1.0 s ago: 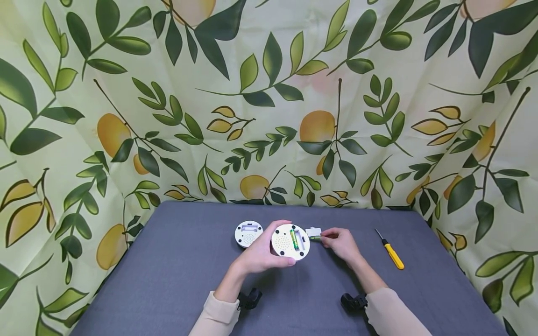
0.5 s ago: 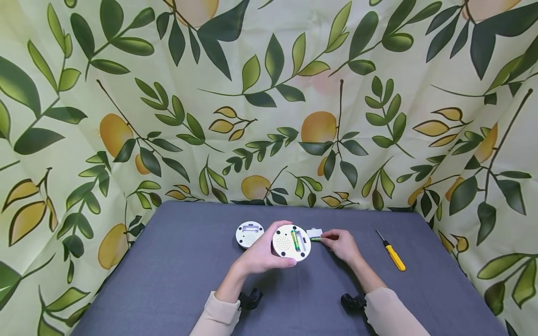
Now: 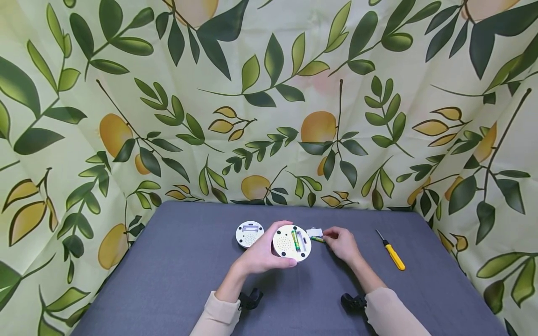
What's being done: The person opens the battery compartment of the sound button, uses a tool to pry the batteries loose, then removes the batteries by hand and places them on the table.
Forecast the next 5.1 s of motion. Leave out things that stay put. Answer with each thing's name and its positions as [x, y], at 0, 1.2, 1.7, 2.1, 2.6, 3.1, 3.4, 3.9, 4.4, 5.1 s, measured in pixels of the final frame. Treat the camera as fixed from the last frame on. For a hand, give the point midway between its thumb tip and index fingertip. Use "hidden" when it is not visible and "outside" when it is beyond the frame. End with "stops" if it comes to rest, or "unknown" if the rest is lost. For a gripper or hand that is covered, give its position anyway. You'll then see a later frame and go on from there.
green battery: [296, 241] [297, 242] [297, 242] [298, 244] [299, 243] [301, 243] [303, 242] [312, 238] [320, 236] [317, 238]
right hand: [328, 238] [314, 229] [302, 235] [299, 239] [304, 238] [309, 240] [312, 242] [324, 240] [331, 239] [328, 242]

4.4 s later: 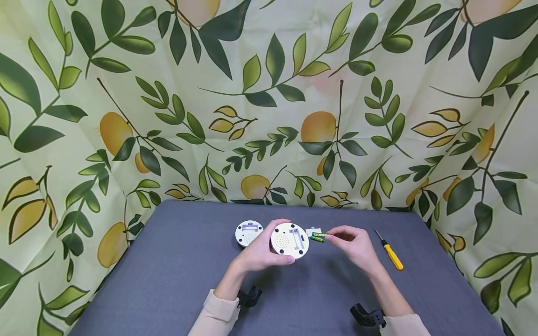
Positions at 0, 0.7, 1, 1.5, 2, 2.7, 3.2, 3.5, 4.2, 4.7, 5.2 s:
round white sound button: [289, 241] [290, 241] [290, 241] [290, 241] [290, 240] [291, 237] [291, 234] [301, 235] [317, 242] [334, 241] [341, 242]
left hand: [294, 243] [295, 243] [295, 243] [295, 243] [295, 243] [296, 237] [294, 233] [295, 237] [310, 245] [329, 244] [338, 246]
right hand: [330, 239] [327, 242] [327, 244] [326, 245] [326, 246] [321, 242] [310, 245] [312, 241] [329, 246] [345, 244] [354, 245]

